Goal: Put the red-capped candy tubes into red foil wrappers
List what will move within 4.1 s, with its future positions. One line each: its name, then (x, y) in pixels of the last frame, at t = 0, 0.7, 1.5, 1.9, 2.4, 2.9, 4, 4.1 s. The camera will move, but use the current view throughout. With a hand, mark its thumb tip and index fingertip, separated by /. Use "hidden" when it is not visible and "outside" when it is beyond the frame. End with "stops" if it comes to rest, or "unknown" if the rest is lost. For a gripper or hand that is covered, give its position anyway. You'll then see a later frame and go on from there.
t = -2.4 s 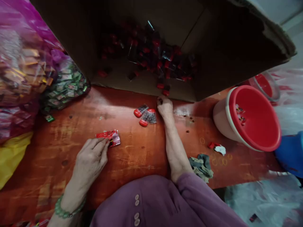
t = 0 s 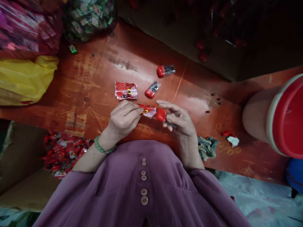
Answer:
red-capped candy tube: (165, 117) (161, 118) (154, 115) (152, 109) (144, 109) (145, 112) (139, 106) (138, 105)
red foil wrapper: (148, 110) (150, 115) (149, 113) (137, 100) (127, 101) (129, 100) (129, 94) (130, 94)
left hand: (141, 111)/(144, 112) (143, 116)/(147, 115) (148, 116)/(153, 109) (132, 108)/(134, 100) (135, 104)/(138, 111) (135, 104)/(139, 105) (135, 98)/(135, 99) (135, 98)/(135, 99)
right hand: (164, 117)/(161, 106) (156, 114)/(150, 109) (148, 110)/(149, 108) (145, 108)/(146, 101) (138, 109)/(135, 102) (143, 114)/(142, 109) (137, 110)/(137, 105) (137, 110)/(137, 104)

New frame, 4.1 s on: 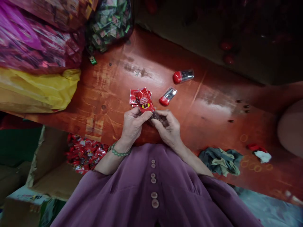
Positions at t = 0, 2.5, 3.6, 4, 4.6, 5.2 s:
red-capped candy tube: (168, 96) (169, 97) (172, 101) (158, 103) (173, 107) (175, 114)
red foil wrapper: (137, 96) (137, 96) (143, 98) (145, 98) (144, 100) (156, 116)
right hand: (152, 120)/(153, 115) (165, 99)/(165, 94) (167, 102)/(165, 97) (155, 105)/(154, 100) (167, 109)/(169, 98) (171, 117)/(172, 107)

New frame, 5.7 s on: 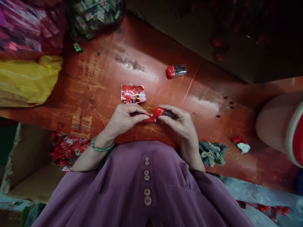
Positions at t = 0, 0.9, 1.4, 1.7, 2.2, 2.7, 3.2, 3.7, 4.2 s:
red-capped candy tube: (164, 113) (159, 120) (155, 121) (155, 123) (154, 122) (158, 115) (151, 107) (153, 105) (155, 101)
red foil wrapper: (148, 118) (147, 121) (146, 120) (146, 121) (143, 120) (144, 111) (133, 95) (136, 91) (141, 89)
left hand: (149, 116)/(149, 115) (150, 120)/(151, 120) (152, 122)/(151, 124) (153, 124)/(150, 127) (151, 125)/(147, 126) (147, 114)/(146, 110) (145, 101)/(141, 101) (152, 100)/(147, 99) (161, 104)/(157, 101)
right hand: (158, 118)/(157, 107) (154, 126)/(149, 118) (151, 127)/(152, 121) (151, 131)/(153, 123) (150, 130)/(153, 121) (152, 122)/(155, 112) (149, 110)/(147, 104) (152, 109)/(150, 103) (158, 109)/(155, 102)

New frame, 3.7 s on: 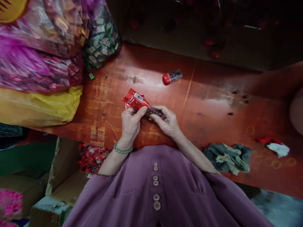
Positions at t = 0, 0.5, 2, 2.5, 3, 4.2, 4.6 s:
red-capped candy tube: (151, 111) (151, 107) (96, 149) hidden hidden hidden hidden
red-capped candy tube: (172, 76) (172, 76) (172, 76) (170, 77) (170, 83) (161, 118) (161, 121)
red foil wrapper: (136, 101) (141, 100) (95, 149) hidden hidden hidden hidden
red foil wrapper: (133, 104) (133, 104) (133, 104) (133, 104) (138, 101) (142, 108) (146, 116)
left hand: (148, 107)/(145, 106) (154, 109)/(153, 108) (106, 153)/(107, 151) (120, 127)/(116, 113) (135, 110)/(142, 105) (141, 115)/(144, 115) (143, 120)/(147, 121)
right hand: (151, 115)/(149, 109) (154, 115)/(154, 108) (149, 112)/(152, 111) (168, 81)/(167, 73) (170, 83)/(166, 77) (160, 117)/(156, 107) (157, 118)/(150, 111)

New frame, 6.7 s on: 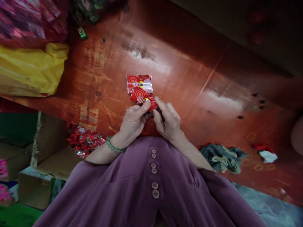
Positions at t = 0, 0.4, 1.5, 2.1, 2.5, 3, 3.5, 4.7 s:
red-capped candy tube: (156, 107) (158, 110) (154, 121) (156, 117) (158, 115) (158, 114) (154, 113) (161, 108)
red foil wrapper: (143, 99) (145, 97) (142, 106) (146, 106) (149, 102) (151, 102) (148, 100) (149, 97)
left hand: (151, 100)/(149, 109) (155, 102)/(154, 106) (145, 108)/(148, 115) (154, 119)/(155, 121) (146, 110)/(151, 109) (148, 107)/(155, 110) (148, 101)/(149, 107) (157, 103)/(157, 106)
right hand: (154, 112)/(151, 97) (155, 112)/(153, 98) (152, 125)/(151, 107) (158, 122)/(158, 105) (160, 119)/(159, 105) (160, 117)/(160, 104) (156, 118)/(155, 105) (162, 116)/(159, 101)

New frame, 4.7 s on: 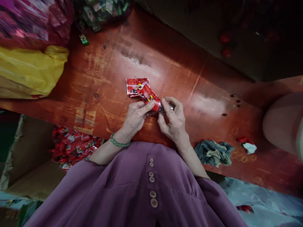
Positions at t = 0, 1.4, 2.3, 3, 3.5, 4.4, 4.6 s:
red-capped candy tube: (160, 107) hidden (160, 111) (157, 114) (159, 110) (166, 110) (167, 108)
red foil wrapper: (149, 96) (156, 97) (157, 95) (156, 92) (157, 94) (153, 90) (154, 90)
left hand: (157, 101)/(156, 105) (158, 98)/(159, 107) (160, 97)/(158, 107) (157, 92)/(157, 102) (160, 94)/(155, 108) (153, 89)/(152, 98) (154, 90)/(153, 99)

